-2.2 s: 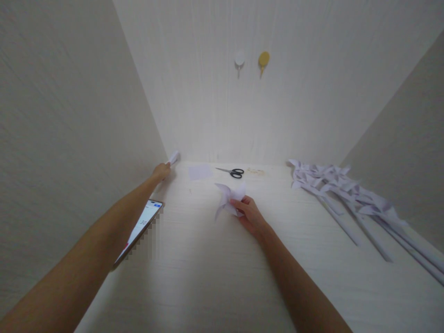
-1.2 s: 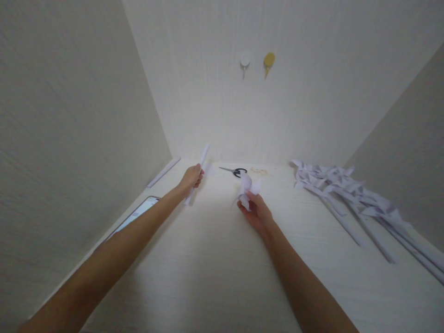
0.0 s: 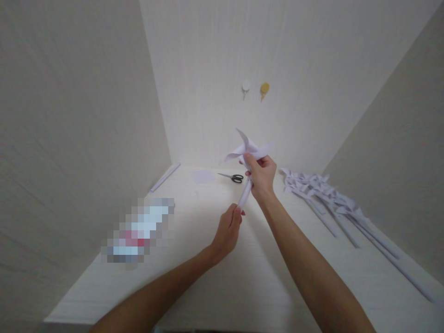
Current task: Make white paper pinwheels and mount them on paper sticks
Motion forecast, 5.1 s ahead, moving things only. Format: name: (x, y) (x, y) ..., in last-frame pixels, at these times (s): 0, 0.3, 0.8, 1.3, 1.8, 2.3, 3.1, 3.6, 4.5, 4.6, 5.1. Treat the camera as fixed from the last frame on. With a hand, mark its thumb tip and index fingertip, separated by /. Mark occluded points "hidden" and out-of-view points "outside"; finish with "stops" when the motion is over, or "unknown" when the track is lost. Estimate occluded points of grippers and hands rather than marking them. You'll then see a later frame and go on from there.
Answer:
white paper pinwheel head: (248, 151) (241, 150) (227, 157) (223, 161) (214, 167) (250, 130) (264, 151) (269, 150) (265, 149) (264, 149) (257, 153)
rolled white paper stick: (241, 204) (241, 205) (239, 208) (240, 208) (242, 210) (239, 202) (252, 194) stops
left hand: (238, 207)/(243, 217) (240, 209)/(246, 216) (245, 201)/(249, 202) (247, 200)/(251, 202) (247, 203)/(254, 202) (244, 192)/(250, 193) (257, 191)/(260, 198) (256, 191)/(256, 196) (256, 190)/(258, 197) (256, 191)/(259, 198) (259, 194)/(261, 196)
right hand: (247, 152)/(248, 154) (240, 152)/(240, 154) (225, 162)/(225, 162) (223, 167)/(222, 166) (215, 173)/(217, 176) (247, 140)/(249, 141) (261, 153)/(262, 156) (264, 151)/(264, 156) (261, 150)/(262, 157) (261, 150)/(261, 157) (255, 154)/(254, 156)

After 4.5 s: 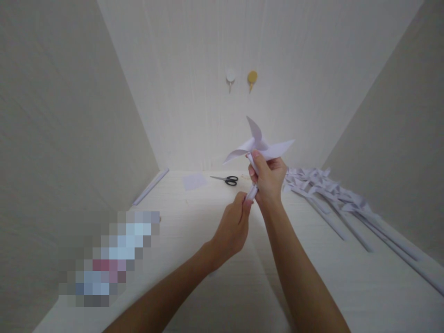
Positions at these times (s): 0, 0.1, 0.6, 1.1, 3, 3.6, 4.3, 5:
white paper pinwheel head: (258, 147) (257, 147) (250, 152) (266, 146) (232, 169) (231, 170) stops
rolled white paper stick: (248, 200) (248, 200) (250, 202) (237, 196) hidden hidden hidden hidden
left hand: (251, 198)/(254, 205) (251, 199)/(256, 206) (256, 203)/(258, 203) (240, 195)/(244, 197) (227, 184)/(233, 181) (228, 185)/(234, 188) (227, 183)/(233, 184) (228, 184)/(234, 183)
right hand: (254, 150)/(255, 157) (253, 149)/(255, 157) (247, 155)/(246, 156) (262, 150)/(263, 151) (231, 170)/(232, 170) (228, 170)/(230, 171) (226, 172)/(228, 167) (227, 173)/(229, 172)

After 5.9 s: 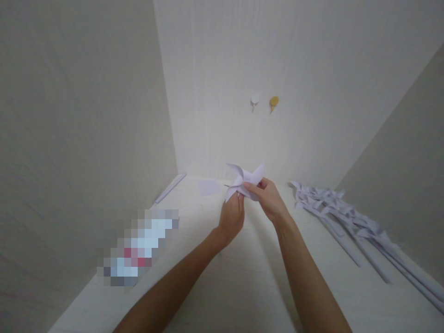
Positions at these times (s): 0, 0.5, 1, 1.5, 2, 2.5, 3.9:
white paper pinwheel head: (244, 181) (224, 169) (226, 174) (225, 174) (232, 175) (240, 172) (237, 173)
rolled white paper stick: hidden (220, 211) (225, 215) (225, 215) (231, 210) (239, 208) (236, 209)
left hand: (242, 194)/(247, 190) (224, 180)/(231, 181) (227, 184)/(232, 181) (229, 183)/(232, 179) (240, 191)/(233, 187) (218, 204)/(223, 207) (221, 203)/(221, 192)
right hand: (245, 183)/(244, 180) (234, 221)/(236, 207) (220, 226)/(219, 220) (223, 223)/(220, 221) (225, 223)/(222, 221) (238, 215)/(233, 217) (235, 215)/(232, 218)

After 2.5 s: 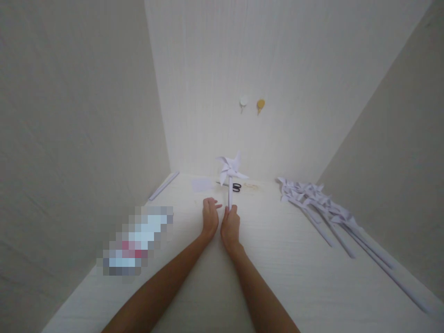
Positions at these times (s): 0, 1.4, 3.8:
white paper pinwheel head: (231, 169) (228, 170) (341, 209)
rolled white paper stick: (230, 202) (228, 203) (369, 236)
left hand: (211, 199)/(215, 201) (213, 197)/(213, 188) (214, 197)/(207, 189)
right hand: (229, 208)/(225, 211) (226, 208)/(223, 211) (372, 241)/(371, 244)

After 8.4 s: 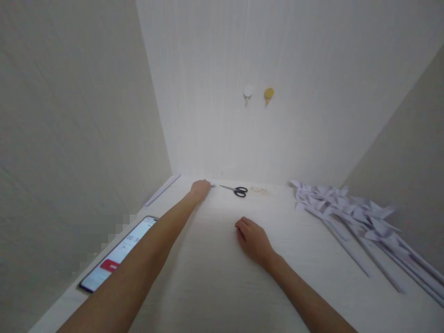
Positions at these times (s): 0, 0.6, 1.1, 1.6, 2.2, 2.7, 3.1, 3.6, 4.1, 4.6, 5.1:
square white paper sheet: (207, 187) (245, 245) (242, 249) (243, 250) (243, 253) (242, 251) (242, 251) (245, 268) (242, 274) (240, 283) (242, 273)
left hand: (208, 185)/(209, 190) (235, 243)/(239, 248) unknown
right hand: (240, 228)/(235, 229) (250, 250)/(253, 234) (249, 248)/(238, 243) (247, 249)/(235, 245) (247, 250)/(236, 248) (246, 250)/(236, 250) (250, 250)/(243, 237) (262, 240)/(249, 223) (253, 247)/(229, 247) (234, 271)/(225, 255) (235, 259)/(237, 267)

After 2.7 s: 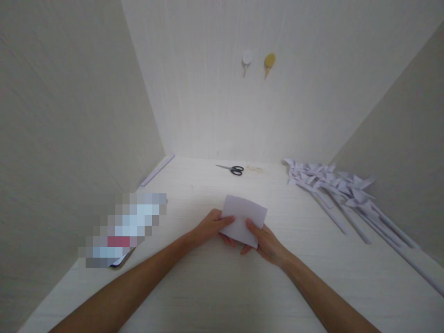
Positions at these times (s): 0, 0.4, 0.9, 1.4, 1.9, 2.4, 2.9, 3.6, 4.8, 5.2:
square white paper sheet: (243, 220) (243, 220) (246, 233) (244, 237) (243, 244) (243, 237) (243, 238) (252, 226) stops
left hand: (238, 218)/(238, 230) (239, 217)/(239, 228) (240, 229)/(240, 240) (246, 236)/(244, 244) (246, 241)/(245, 247) (251, 235)/(255, 249) (238, 217)/(254, 243) (247, 231)/(246, 229) (241, 226)/(241, 221) (241, 229)/(240, 217)
right hand: (245, 219)/(236, 221) (249, 219)/(241, 210) (261, 210)/(247, 197) (253, 216)/(230, 218) (236, 236)/(226, 225) (236, 228)/(237, 234) (235, 229)/(235, 233) (244, 221)/(244, 222) (244, 223)/(240, 226) (244, 224)/(240, 225)

